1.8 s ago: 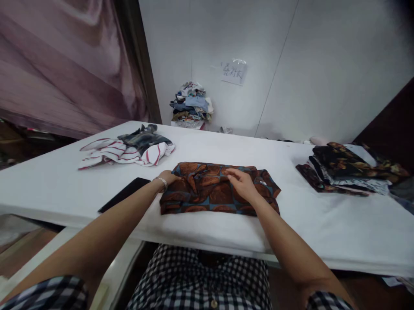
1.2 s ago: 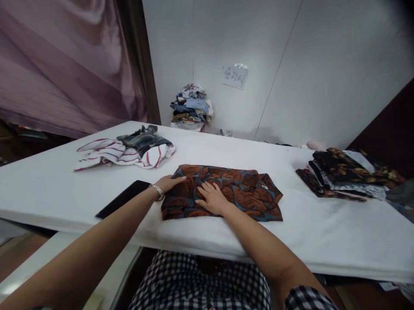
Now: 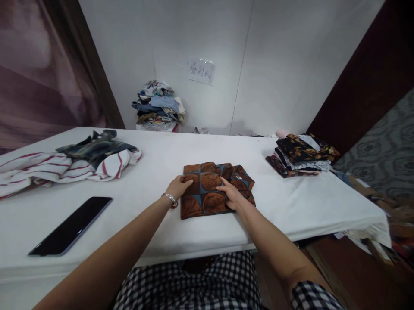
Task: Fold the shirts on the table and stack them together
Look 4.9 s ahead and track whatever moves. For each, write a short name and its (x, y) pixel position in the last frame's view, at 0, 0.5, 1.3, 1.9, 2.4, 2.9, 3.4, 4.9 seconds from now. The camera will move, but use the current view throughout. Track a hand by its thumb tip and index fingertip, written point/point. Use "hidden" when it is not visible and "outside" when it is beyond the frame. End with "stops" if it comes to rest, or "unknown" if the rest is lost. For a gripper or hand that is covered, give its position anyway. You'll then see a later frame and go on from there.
brown and teal patterned shirt: (213, 189) (211, 193) (215, 196) (212, 189) (212, 156) (202, 197) (199, 197) (202, 192)
left hand: (192, 181)/(189, 177) (187, 185)/(184, 178) (212, 174)/(212, 164) (215, 167)/(214, 166) (187, 159)/(188, 154) (176, 195)/(176, 201) (184, 187)/(188, 185) (191, 203)/(196, 202)
right hand: (217, 188)/(218, 175) (212, 190)/(215, 176) (225, 207)/(224, 210) (214, 191)/(216, 195) (232, 171)/(231, 175) (236, 210)/(229, 200) (224, 194)/(223, 183) (218, 225)/(214, 209)

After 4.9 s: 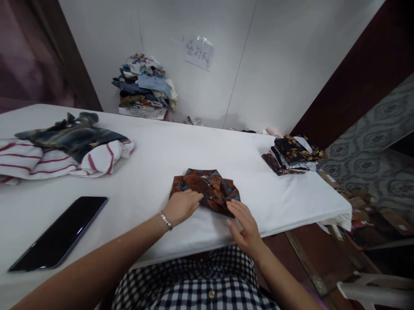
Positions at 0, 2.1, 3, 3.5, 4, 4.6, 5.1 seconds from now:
brown and teal patterned shirt: (207, 189) (293, 143) (292, 146) stops
right hand: (229, 223)/(225, 208) (308, 144)/(307, 143) (264, 175)/(262, 173) (197, 196)/(193, 193) stops

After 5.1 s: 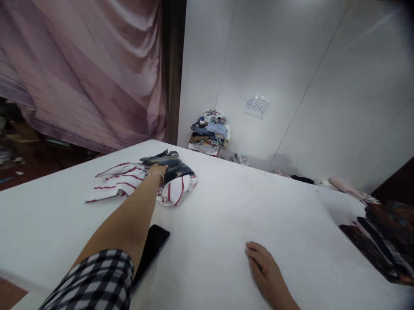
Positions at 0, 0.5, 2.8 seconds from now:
blue and yellow plaid shirt: (169, 165) (265, 212) (233, 212)
left hand: (173, 162)/(169, 160) (253, 228)/(256, 226) (265, 269)/(263, 238)
right hand: (251, 259)/(245, 252) (292, 240)/(282, 228) (297, 267)/(290, 249)

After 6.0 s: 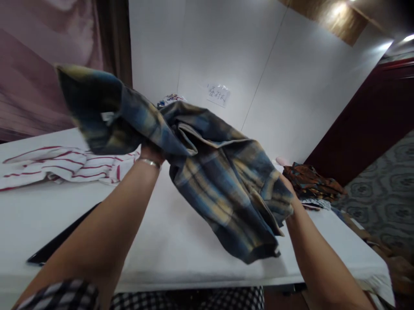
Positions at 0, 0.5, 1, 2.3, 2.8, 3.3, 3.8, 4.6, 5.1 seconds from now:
blue and yellow plaid shirt: hidden (221, 211) (227, 202) (218, 203) (216, 207) (222, 207) (219, 203) (225, 203) (231, 194)

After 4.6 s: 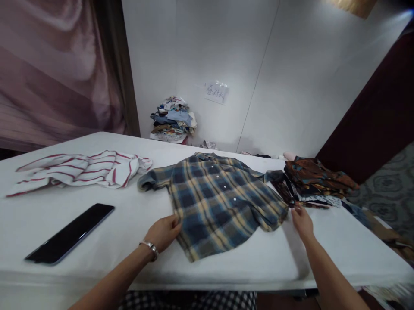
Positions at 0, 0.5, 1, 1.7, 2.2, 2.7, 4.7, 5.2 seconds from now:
blue and yellow plaid shirt: (217, 202) (222, 194) (217, 189) (222, 195) (230, 203) (229, 202) (218, 199) (229, 152)
left hand: (180, 224)/(174, 231) (199, 209)/(195, 215) (150, 184)/(151, 181) (175, 143)/(175, 148) (190, 165)/(191, 161) (186, 160)/(188, 160) unknown
right hand: (288, 206)/(288, 204) (209, 236)/(207, 214) (216, 231)/(211, 222) (226, 238)/(222, 230) (258, 241)/(263, 230) (268, 233)/(278, 227) (306, 251)/(303, 241) (330, 129)/(318, 127)

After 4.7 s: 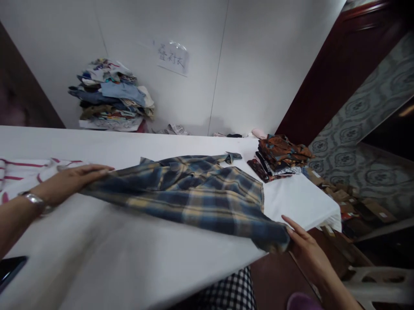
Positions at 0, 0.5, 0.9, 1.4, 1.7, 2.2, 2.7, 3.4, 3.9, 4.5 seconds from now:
blue and yellow plaid shirt: (197, 196) (202, 139) (178, 140) (186, 185) (192, 184) (190, 190) (190, 190) (202, 192) (194, 193) (190, 186)
right hand: (289, 228)/(283, 216) (306, 107)/(294, 104) (281, 147)/(279, 144) (261, 196)/(261, 190) (268, 195)/(268, 196) (251, 188)/(251, 184) (262, 195)/(260, 189) (239, 203)/(235, 194) (192, 189)/(187, 187) (143, 174)/(142, 176)

